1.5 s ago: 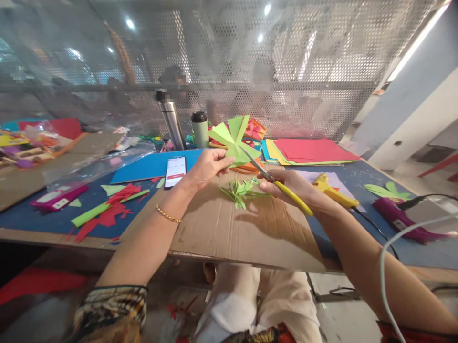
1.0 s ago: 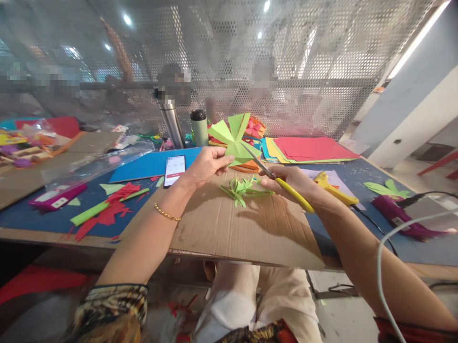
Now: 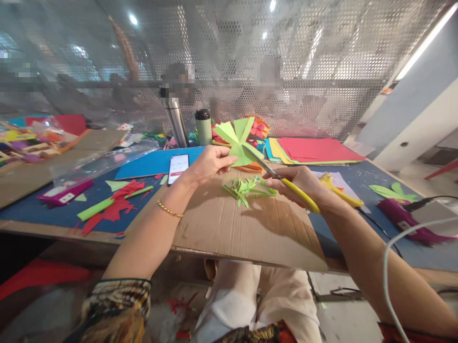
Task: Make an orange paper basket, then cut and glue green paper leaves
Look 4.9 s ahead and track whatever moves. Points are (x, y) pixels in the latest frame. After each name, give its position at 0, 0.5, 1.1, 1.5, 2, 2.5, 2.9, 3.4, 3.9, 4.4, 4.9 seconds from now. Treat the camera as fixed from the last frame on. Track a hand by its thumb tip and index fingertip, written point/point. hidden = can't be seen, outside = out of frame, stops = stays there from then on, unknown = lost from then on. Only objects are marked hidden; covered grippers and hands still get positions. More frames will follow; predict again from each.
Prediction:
green paper leaf cutout: (238, 144) (240, 144) (241, 145) (241, 145) (228, 131) (227, 134) (232, 137) (233, 138) (223, 129) (260, 159) (259, 159)
yellow-handled scissors: (283, 181) (282, 180) (283, 181) (284, 181) (282, 179) (269, 185) (269, 186) (271, 187) (278, 181) (295, 166) (298, 164)
left hand: (241, 161)/(229, 165) (245, 165)/(229, 168) (243, 166)/(228, 167) (245, 167)/(229, 169) (241, 147)/(227, 156) (240, 147)/(231, 159) (247, 148)/(238, 161) (243, 152)/(239, 162) (240, 142)/(230, 158) (278, 174)/(262, 185) (265, 175)/(255, 179)
right hand: (258, 182)/(266, 188) (257, 183)/(263, 187) (259, 184)/(261, 185) (258, 185)/(264, 190) (269, 176)/(259, 182) (243, 186)/(247, 189) (246, 182)/(249, 188) (246, 185)/(249, 186) (253, 176)/(260, 179) (266, 170)/(276, 155) (267, 172)/(274, 152)

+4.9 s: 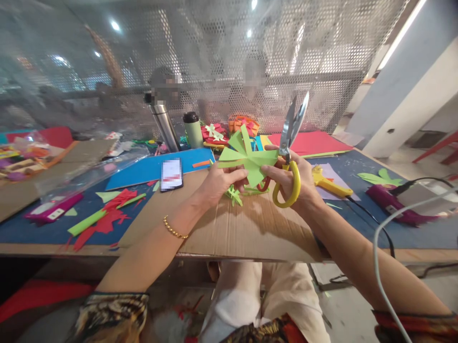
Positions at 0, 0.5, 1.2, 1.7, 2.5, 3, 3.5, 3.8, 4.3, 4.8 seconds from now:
green paper leaf cutout: (248, 158) (216, 133) (221, 136) (222, 135) (222, 136) (226, 138) (225, 138) (224, 139) (225, 140) (201, 137)
yellow-handled scissors: (286, 160) (281, 168) (260, 187) stops
left hand: (255, 174)/(246, 178) (224, 148)/(219, 155) (229, 152)/(223, 163) (230, 152)/(223, 164) (229, 151)/(225, 162) (234, 154)/(230, 162) (232, 146)/(227, 159) (229, 148)/(227, 157) (228, 149)/(225, 156) (202, 139)/(195, 148)
right hand: (257, 170)/(263, 149) (257, 159)/(257, 169) (236, 184)/(239, 190) (235, 185)/(238, 189) (234, 187)/(238, 186) (234, 186)/(238, 186) (233, 188)/(238, 187) (233, 190)/(236, 189) (235, 187)/(236, 187) (238, 191)/(241, 190)

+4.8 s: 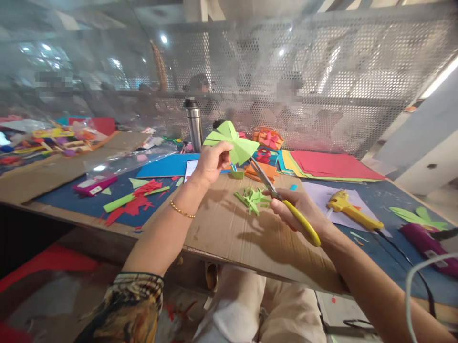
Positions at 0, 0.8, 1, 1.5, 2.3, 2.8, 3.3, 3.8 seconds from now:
green paper leaf cutout: (232, 143) (243, 150) (243, 149) (244, 149) (245, 150) stops
left hand: (232, 145)/(224, 152) (243, 154)/(235, 159) (242, 154)/(235, 160) (243, 154)/(235, 161) (244, 155)/(236, 161) (243, 155)/(235, 161) (242, 156)/(235, 160) (245, 158)/(238, 162)

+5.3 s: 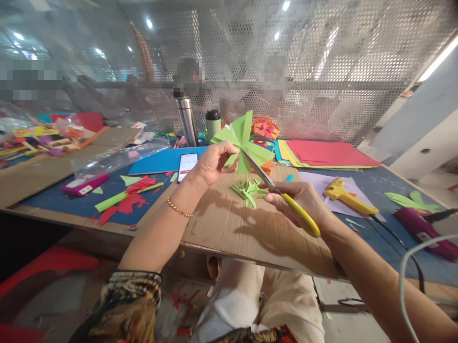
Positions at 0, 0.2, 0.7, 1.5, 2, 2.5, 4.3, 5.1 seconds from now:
green paper leaf cutout: (240, 145) (241, 145) (240, 145) (235, 140) (244, 142) (245, 144) (272, 172) (254, 156)
yellow-handled scissors: (281, 194) (281, 195) (282, 194) (282, 193) (281, 191) (279, 190) (295, 181) (301, 177)
left hand: (240, 150)/(227, 158) (241, 150)/(227, 158) (240, 150)/(227, 158) (235, 143)/(227, 147) (244, 148)/(241, 152) (245, 150)/(242, 154) (274, 183)/(259, 194) (251, 160)/(250, 161)
right hand: (255, 196)/(254, 195) (253, 197)/(254, 195) (255, 196)/(254, 196) (257, 192)/(257, 196) (259, 185)/(262, 199) (255, 188)/(254, 192) (267, 176)/(264, 181) (276, 170)/(280, 174)

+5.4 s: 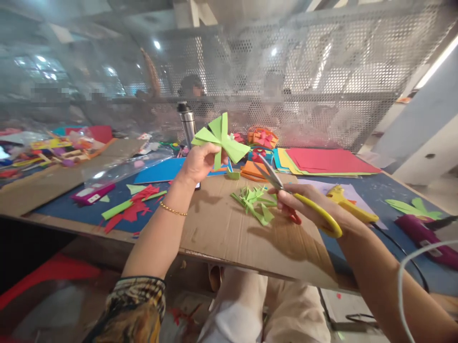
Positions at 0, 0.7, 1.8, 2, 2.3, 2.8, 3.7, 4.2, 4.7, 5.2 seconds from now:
green paper leaf cutout: (222, 142) (237, 154) (238, 154) (239, 154) (239, 154) (238, 154) (240, 155) (240, 155) (241, 155) (244, 156)
yellow-handled scissors: (292, 195) (280, 203) stops
left hand: (220, 150)/(221, 152) (233, 162)/(234, 165) (240, 161)/(237, 161) (239, 161)/(238, 161) (239, 161)/(237, 161) (239, 160)/(237, 161) (240, 162)/(238, 163) (239, 162)/(236, 166) (241, 164)/(238, 168) (245, 164)/(243, 168)
right hand: (272, 192)/(279, 207) (255, 203)/(265, 211) (258, 199)/(264, 207) (257, 199)/(264, 207) (257, 199)/(263, 207) (256, 198)/(263, 208) (258, 197)/(264, 208) (257, 198)/(261, 206) (258, 199)/(259, 203) (258, 198)/(259, 202)

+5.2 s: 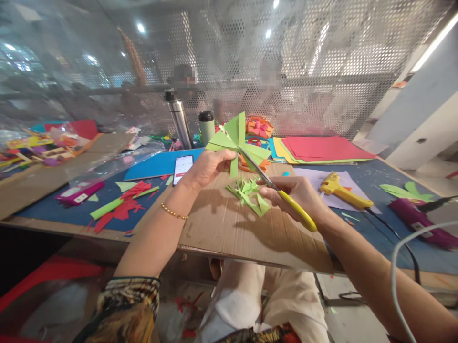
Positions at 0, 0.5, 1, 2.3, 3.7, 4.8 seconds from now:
green paper leaf cutout: (237, 146) (238, 146) (229, 142) (238, 146) (231, 149) (232, 154)
left hand: (238, 155)/(236, 159) (241, 150)/(235, 155) (232, 146)/(227, 145) (241, 149)/(233, 153) (234, 154)/(230, 151) (233, 157)/(227, 157)
right hand: (253, 189)/(255, 194) (252, 189)/(257, 196) (254, 192)/(259, 200) (252, 189)/(259, 198) (257, 195)/(271, 206) (259, 200)/(267, 208)

